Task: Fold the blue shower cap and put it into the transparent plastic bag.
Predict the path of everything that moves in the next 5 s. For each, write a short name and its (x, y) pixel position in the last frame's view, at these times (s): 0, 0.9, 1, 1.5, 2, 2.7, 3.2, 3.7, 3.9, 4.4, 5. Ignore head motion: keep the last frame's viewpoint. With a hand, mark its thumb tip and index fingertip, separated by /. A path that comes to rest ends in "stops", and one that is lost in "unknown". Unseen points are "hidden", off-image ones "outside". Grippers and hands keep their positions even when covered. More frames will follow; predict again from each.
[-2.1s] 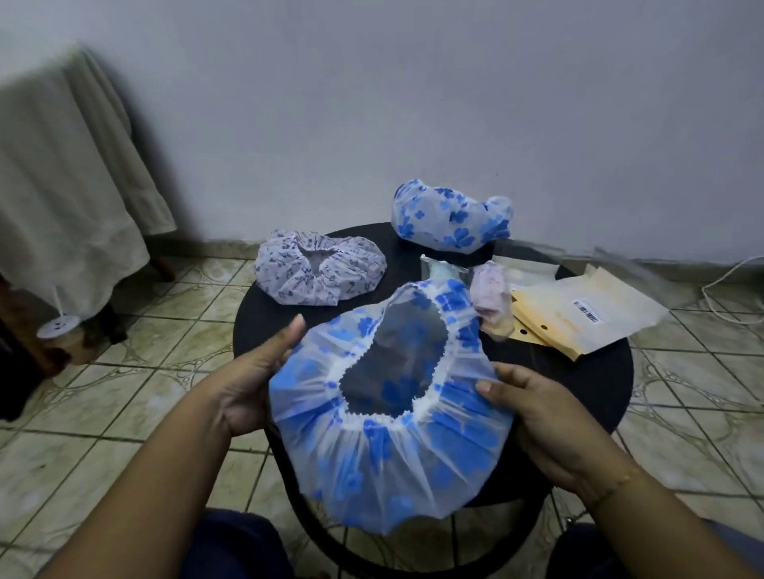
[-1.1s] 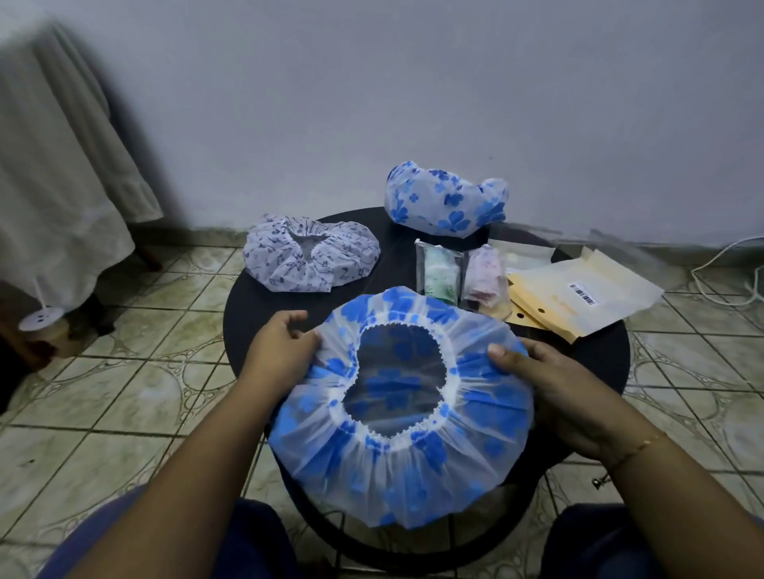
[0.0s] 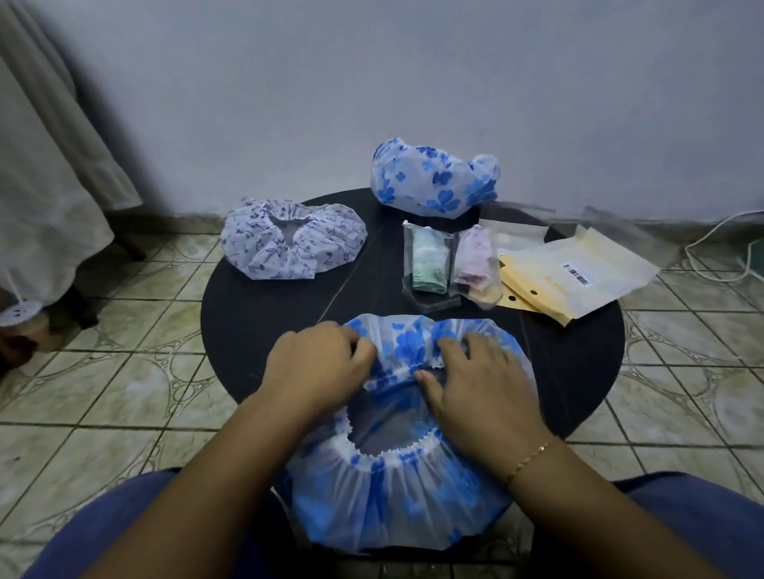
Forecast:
blue clover-print shower cap: (400, 432) (403, 437) (403, 436) (391, 442) (376, 428) (353, 396) (357, 369) (352, 369) (352, 365) (351, 367) (353, 371)
left hand: (365, 334)/(355, 362) (326, 290)/(315, 313) (353, 294)/(328, 326) (322, 301)/(315, 322) (317, 292)/(308, 315) (378, 360)/(368, 319) (386, 327)/(372, 289) (380, 445)/(372, 332) (384, 440)/(372, 328) (385, 425)/(380, 345) (356, 418)/(348, 313)
right hand: (415, 361)/(436, 335) (434, 362)/(417, 320) (429, 364)/(411, 321) (409, 369)/(395, 330) (400, 358)/(388, 323) (390, 351)/(388, 313) (381, 362)/(400, 315) (443, 339)/(467, 335) (432, 342)/(453, 318) (392, 378)/(415, 329) (455, 343)/(488, 335)

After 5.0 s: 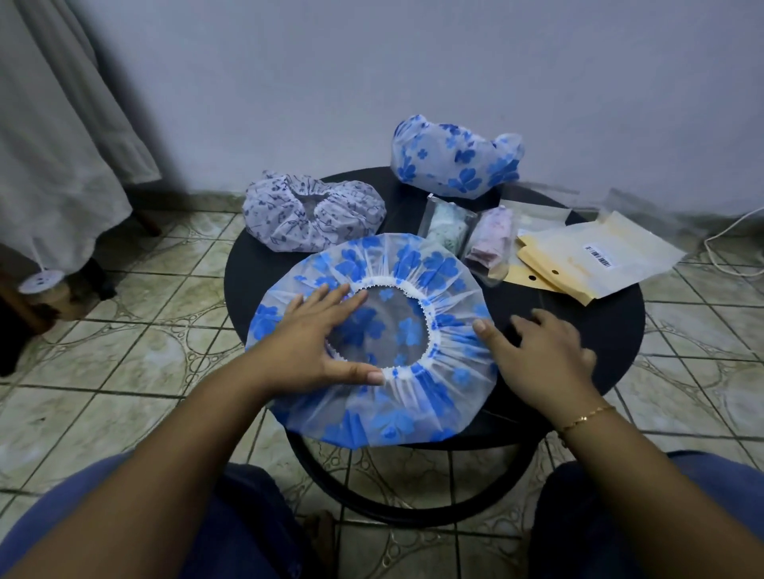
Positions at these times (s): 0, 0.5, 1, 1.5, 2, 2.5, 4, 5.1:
blue clover-print shower cap: (375, 339) (385, 339) (397, 342) (386, 340) (371, 338) (362, 334) (404, 331) (429, 330)
left hand: (382, 379)/(371, 283) (381, 392)/(369, 299) (435, 387)/(410, 303) (383, 338)/(397, 332) (340, 297)/(329, 318) (322, 294)/(312, 286) (447, 367)/(410, 296) (390, 266)/(402, 287)
right hand: (477, 315)/(508, 311) (499, 306)/(487, 312) (425, 303)/(413, 271) (400, 325)/(385, 278) (349, 338)/(359, 289) (343, 372)/(344, 304) (522, 326)/(491, 302) (413, 343)/(409, 295)

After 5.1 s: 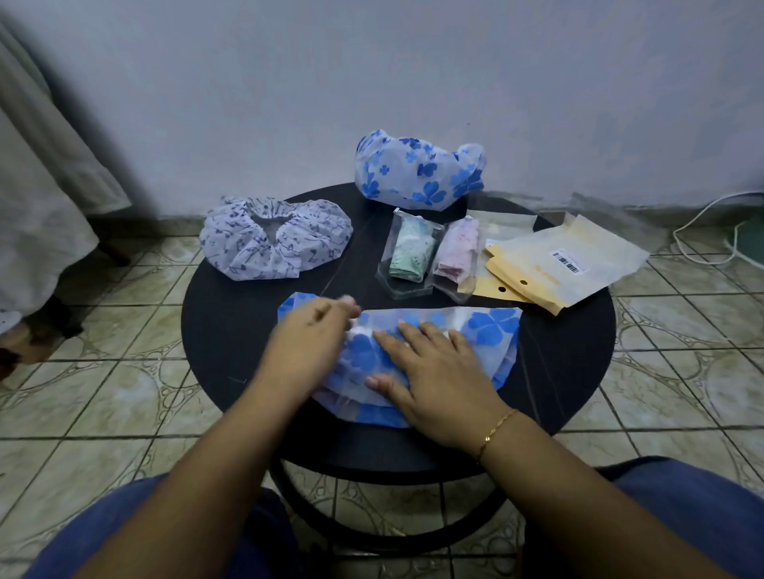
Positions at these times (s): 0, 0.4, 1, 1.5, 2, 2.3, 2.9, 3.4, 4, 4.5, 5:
blue clover-print shower cap: (394, 358) (392, 357) (395, 356) (399, 359) (399, 360) (399, 362) (382, 362) (377, 357) (379, 358) (378, 358) (373, 354)
left hand: (348, 293)/(364, 315) (298, 269)/(276, 328) (288, 287)/(278, 300) (348, 291)/(335, 277) (394, 350)/(357, 295) (401, 385)/(346, 296) (417, 336)/(414, 295) (419, 364)/(417, 320) (422, 370)/(416, 322) (419, 377)/(418, 319) (459, 400)/(460, 388)
right hand: (375, 376)/(373, 320) (369, 382)/(389, 312) (369, 383)/(384, 318) (389, 339)/(405, 298) (412, 344)/(439, 299) (418, 354)/(466, 296) (499, 357)/(482, 292) (492, 325)/(476, 299) (500, 326)/(482, 311) (499, 333)/(488, 331) (488, 334)/(486, 318)

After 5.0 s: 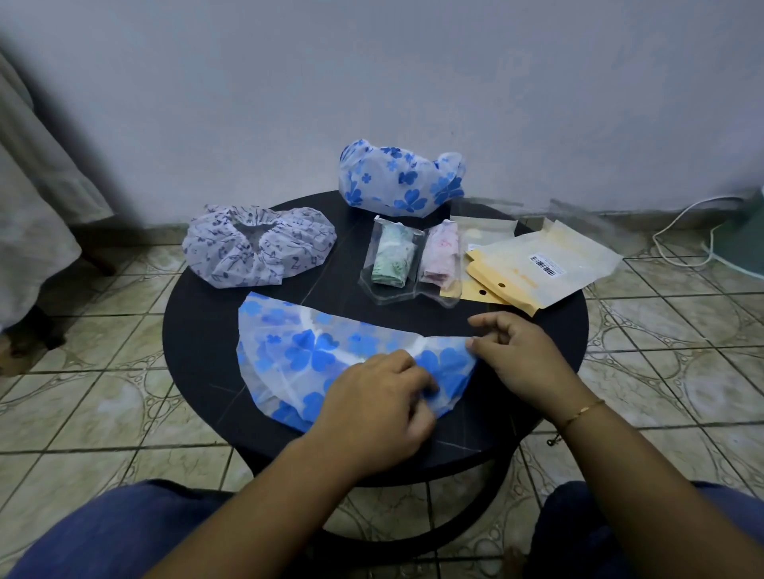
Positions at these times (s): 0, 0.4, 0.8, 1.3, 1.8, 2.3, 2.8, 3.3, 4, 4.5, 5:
blue clover-print shower cap: (352, 358) (352, 357) (340, 348) (320, 339) (314, 336) (303, 333) (305, 331) (307, 325) (317, 330) (316, 328) (311, 327)
left hand: (434, 401)/(437, 390) (436, 434)/(420, 402) (336, 421)/(344, 418) (310, 423)/(311, 413) (305, 388)/(296, 408) (306, 383)/(286, 414) (326, 406)/(342, 361) (339, 392)/(351, 388) (327, 358)/(309, 362) (328, 352)/(306, 369) (338, 378)/(338, 351)
right hand: (465, 337)/(463, 321) (476, 362)/(447, 363) (424, 427)/(394, 402) (381, 384)/(381, 404) (376, 350)/(390, 352) (348, 394)/(351, 367) (355, 416)/(354, 390) (364, 398)/(340, 370) (369, 352)/(356, 336) (368, 365)/(348, 347) (350, 400)/(346, 368)

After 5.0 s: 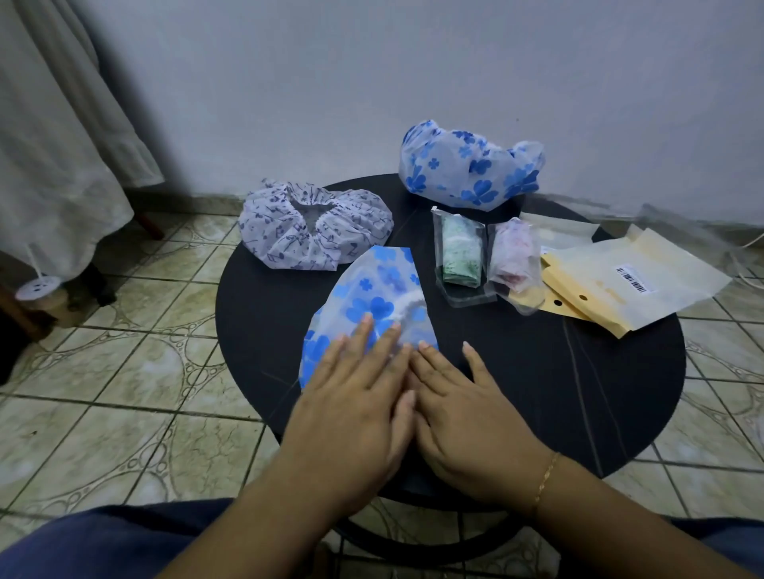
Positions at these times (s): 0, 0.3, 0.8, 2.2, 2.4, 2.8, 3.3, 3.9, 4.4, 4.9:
blue clover-print shower cap: (372, 325) (371, 326) (373, 325) (372, 324) (374, 323) (375, 322) (374, 323) (373, 337) (368, 336) (373, 343)
left hand: (403, 387)/(399, 353) (387, 416)/(371, 372) (359, 381)/(358, 381) (330, 318)/(312, 353) (334, 327)/(305, 351) (337, 344)/(375, 311) (378, 387)/(350, 359) (351, 358)/(334, 342) (337, 322)/(318, 327) (353, 339)/(368, 317)
right hand: (409, 409)/(402, 371) (418, 411)/(398, 347) (410, 398)/(397, 346) (411, 325)/(417, 316) (412, 324)/(420, 307) (408, 352)/(385, 344) (402, 361)/(379, 335) (404, 353)/(402, 333) (403, 324)/(414, 317) (400, 326)/(409, 317)

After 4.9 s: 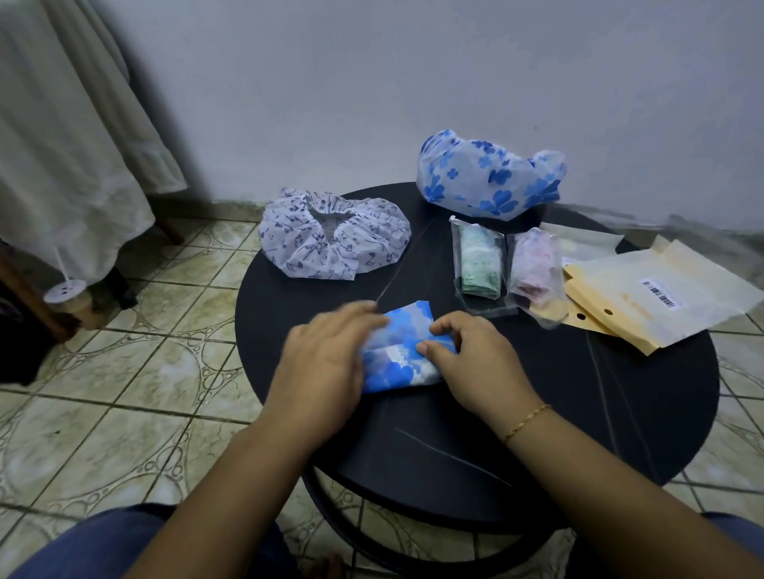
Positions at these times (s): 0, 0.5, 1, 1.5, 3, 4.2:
blue clover-print shower cap: (392, 355) (409, 357) (401, 353) (381, 345) (390, 353) (673, 329)
left hand: (373, 350)/(387, 328) (417, 388)/(419, 353) (397, 339)/(389, 342) (392, 382)/(404, 349) (379, 353)/(360, 306) (628, 364)/(622, 316)
right hand: (420, 338)/(428, 328) (414, 396)/(414, 339) (433, 337)/(437, 337) (433, 311)/(441, 304) (420, 381)/(409, 351) (655, 353)/(642, 344)

